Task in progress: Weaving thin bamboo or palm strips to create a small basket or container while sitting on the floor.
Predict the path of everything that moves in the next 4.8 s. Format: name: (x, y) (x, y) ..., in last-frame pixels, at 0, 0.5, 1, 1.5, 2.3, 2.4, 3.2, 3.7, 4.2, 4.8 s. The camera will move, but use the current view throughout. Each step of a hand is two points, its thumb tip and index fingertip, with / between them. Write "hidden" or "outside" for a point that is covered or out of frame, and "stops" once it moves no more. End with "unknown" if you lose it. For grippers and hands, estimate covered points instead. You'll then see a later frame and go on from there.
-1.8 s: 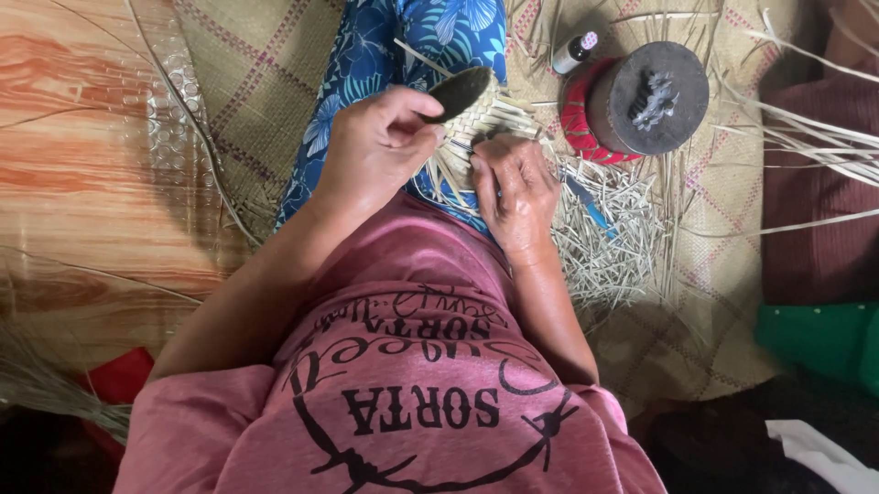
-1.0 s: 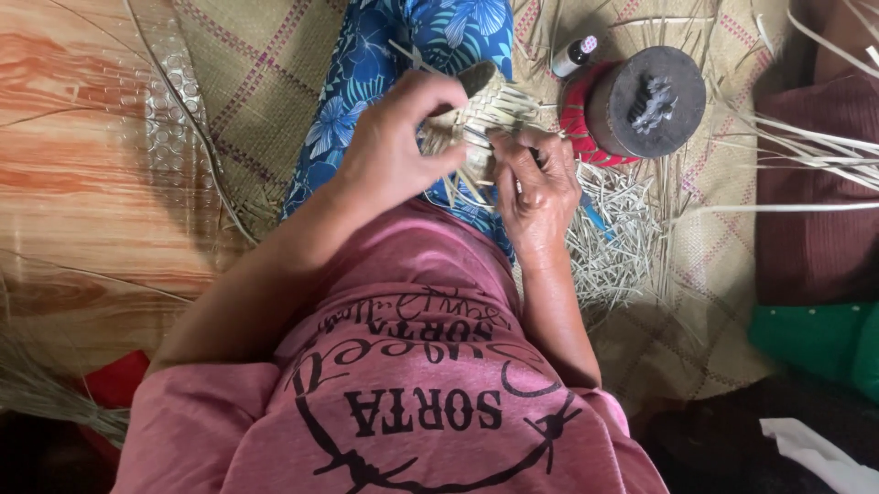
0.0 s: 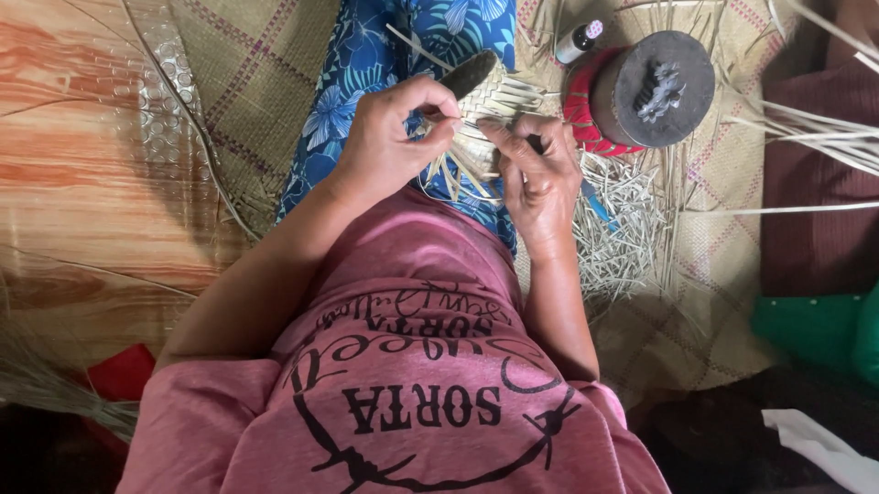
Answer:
small woven palm basket: (481, 107) (480, 104) (479, 102) (476, 103) (487, 107) (493, 106) (510, 108) (509, 107) (502, 78) outside
thin metal weaving tool: (489, 129) (483, 128) (483, 120) (483, 121) (505, 126) (510, 126) (535, 125) (536, 129) hidden hidden
left hand: (454, 125)/(451, 115) (454, 124)/(452, 107) (446, 127)/(447, 84) (453, 126)/(449, 89) (462, 123)/(465, 108) (469, 121)/(474, 105) (489, 118)/(501, 100) (487, 120)/(498, 104) (468, 110)/(469, 93) (413, 75)/(409, 58)
right hand: (497, 147)/(483, 124) (506, 146)/(490, 121) (506, 130)/(486, 121) (510, 143)/(499, 129) (526, 144)/(521, 130) (531, 143)/(527, 129) (552, 144)/(550, 133) (552, 149)/(549, 136) (537, 145)/(535, 129) (491, 114)/(485, 96)

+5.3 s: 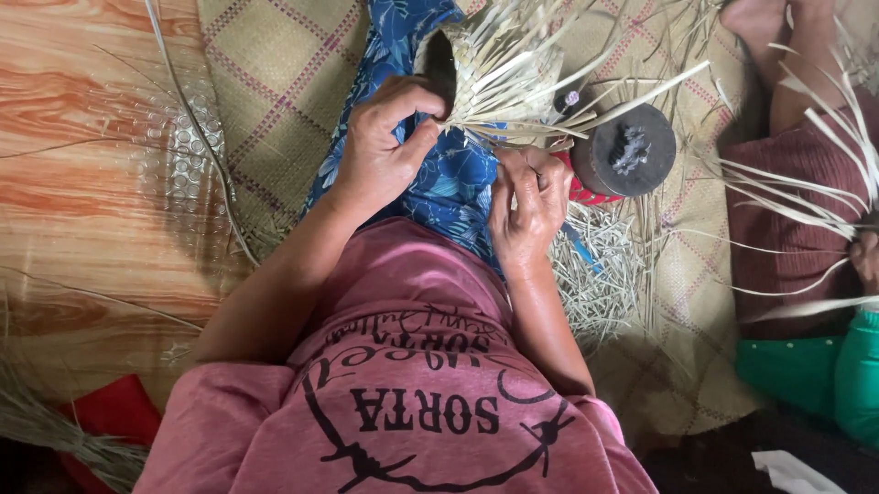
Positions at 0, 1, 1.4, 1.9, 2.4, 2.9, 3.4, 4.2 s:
small woven palm basket: (489, 74) (498, 106) (494, 122) (491, 124) (489, 135) (501, 144) (483, 165) (495, 157)
thin metal weaving tool: hidden hidden (510, 193) (541, 182) (573, 171) (582, 175) (520, 161) (534, 164)
left hand: (439, 128)/(442, 119) (461, 145)/(468, 119) (464, 149)/(472, 142) (458, 161)/(477, 153) (456, 168)/(465, 164) (475, 178)/(488, 173) (461, 161)/(483, 138) (483, 155)/(483, 139)
right hand: (502, 168)/(497, 151) (519, 173)/(518, 155) (527, 181)/(520, 165) (559, 158)/(554, 142) (540, 169)/(545, 155) (549, 166)/(551, 162) (533, 175)/(527, 169) (534, 178)/(536, 177)

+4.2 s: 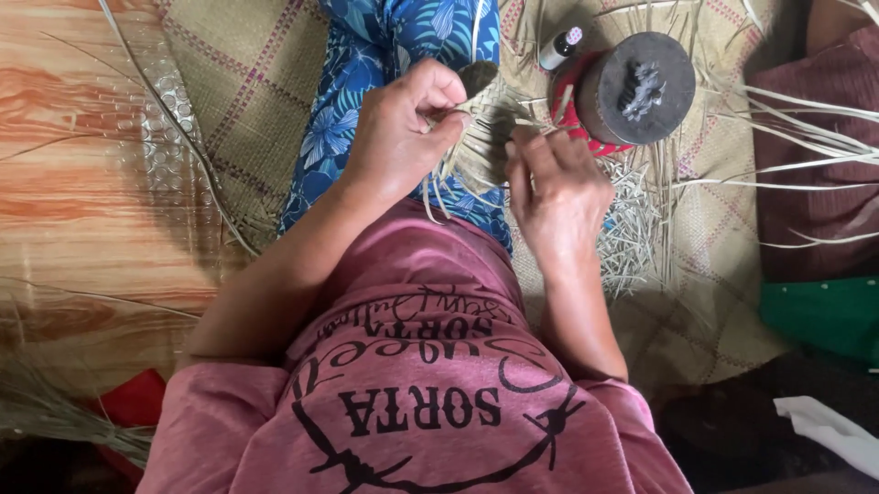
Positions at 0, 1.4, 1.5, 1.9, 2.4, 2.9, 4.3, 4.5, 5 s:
small woven palm basket: (477, 121) (494, 123) (492, 118) (492, 119) (491, 128) (492, 122) (500, 125) stops
thin metal weaving tool: (522, 123) (514, 103) (518, 118) (529, 111) (526, 119) (523, 127) hidden hidden (526, 137)
left hand: (463, 119)/(459, 102) (481, 121)/(489, 103) (477, 118)/(487, 96) (477, 117)/(490, 96) (471, 121)/(490, 111) (476, 117)/(492, 104) (486, 128)/(503, 66) (482, 129)/(498, 69) (483, 128)/(495, 100)
right hand: (524, 139)/(526, 139) (512, 130)/(520, 110) (534, 131)/(529, 114) (536, 139)/(530, 117) (529, 134)/(520, 136) (535, 132)/(533, 127) (510, 124)/(531, 149) (542, 117)/(555, 172) (545, 151)/(549, 144)

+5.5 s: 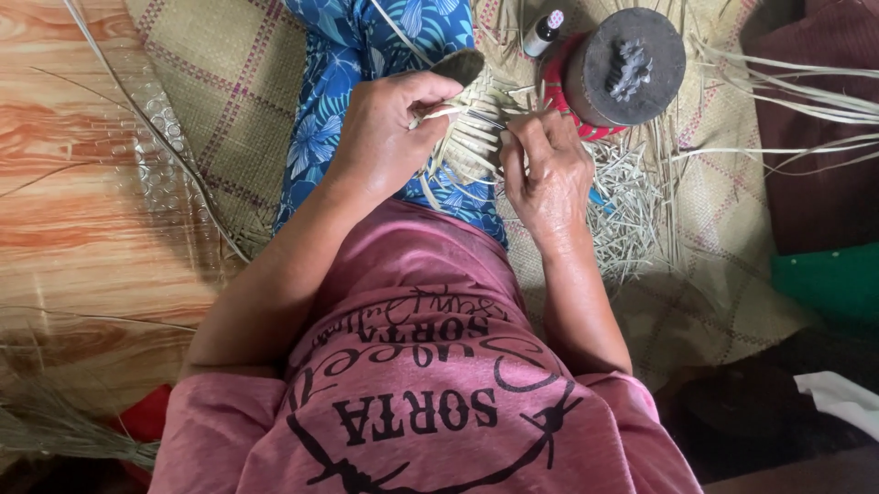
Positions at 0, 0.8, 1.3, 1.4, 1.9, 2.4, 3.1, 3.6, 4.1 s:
small woven palm basket: (467, 113) (462, 112) (445, 113) (443, 114) (443, 107) (438, 104) (435, 111) stops
thin metal weaving tool: (492, 122) (474, 110) (456, 109) (457, 116) hidden hidden (441, 119) (448, 114) (454, 116)
left hand: (450, 120)/(461, 93) (436, 91)/(442, 87) (401, 100)/(402, 101) (402, 94)/(406, 87) (420, 109)/(417, 89) (404, 115)/(405, 102) (403, 118)/(411, 113) (412, 108)/(417, 103) (423, 105)/(414, 106)
right hand: (511, 137)/(512, 130) (491, 125)/(497, 122) (471, 127)/(474, 111) (467, 127)/(473, 112) (462, 125)/(468, 114) (454, 133)/(459, 122) (463, 128)/(466, 125) stops

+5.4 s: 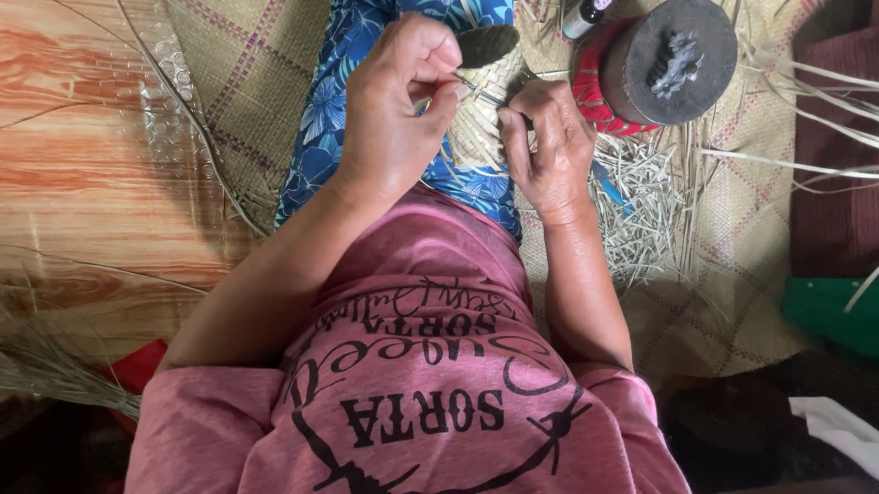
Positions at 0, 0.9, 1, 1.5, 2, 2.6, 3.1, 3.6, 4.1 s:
left hand: (459, 92)/(452, 62) (450, 105)/(449, 94) (447, 102)/(449, 88) (440, 79)/(436, 94) (450, 95)/(440, 80) (450, 100)/(450, 93) (453, 100)/(454, 91) (452, 97)/(456, 91) (467, 96)/(463, 92)

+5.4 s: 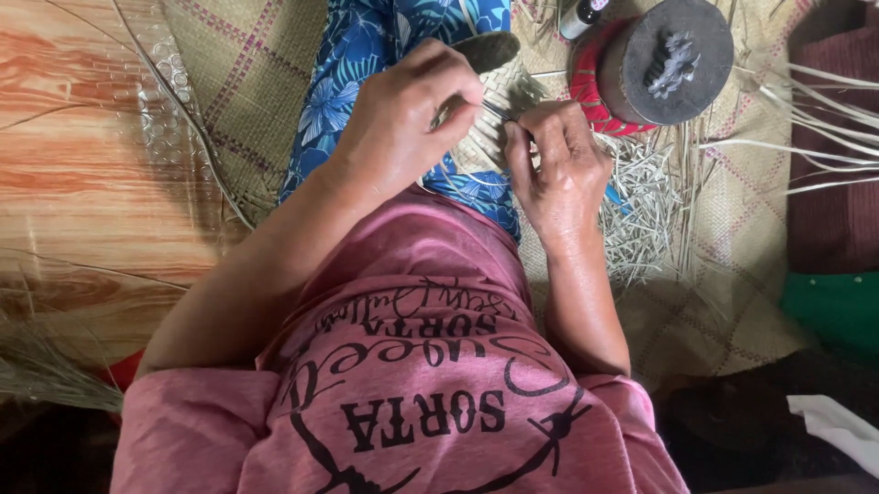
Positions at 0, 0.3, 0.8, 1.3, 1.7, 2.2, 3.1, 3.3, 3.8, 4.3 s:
small woven palm basket: (486, 100) (489, 102) (490, 103) (484, 102) (484, 102) (488, 102) (496, 91) (481, 85) (448, 59) (446, 58)
thin metal weaving tool: (496, 110) (498, 111) (500, 111) (499, 113) (513, 122) (525, 127) (521, 106) (508, 99) (474, 79) (486, 84)
left hand: (469, 101)/(466, 98) (469, 94)/(465, 86) (459, 109)/(461, 76) (447, 109)/(461, 62) (447, 109)/(459, 63) (458, 115)/(473, 70) (469, 109)/(476, 94) (456, 106)/(459, 93) (433, 91)/(433, 64) (436, 83)/(432, 54)
right hand: (515, 123)/(525, 126) (520, 128)/(529, 127) (521, 126)/(531, 127) (522, 127)/(533, 130) (534, 137)/(543, 136) (543, 137)/(549, 138) (524, 113)/(530, 109) (509, 106)/(516, 101) (475, 98)/(478, 85) (510, 106)/(506, 95)

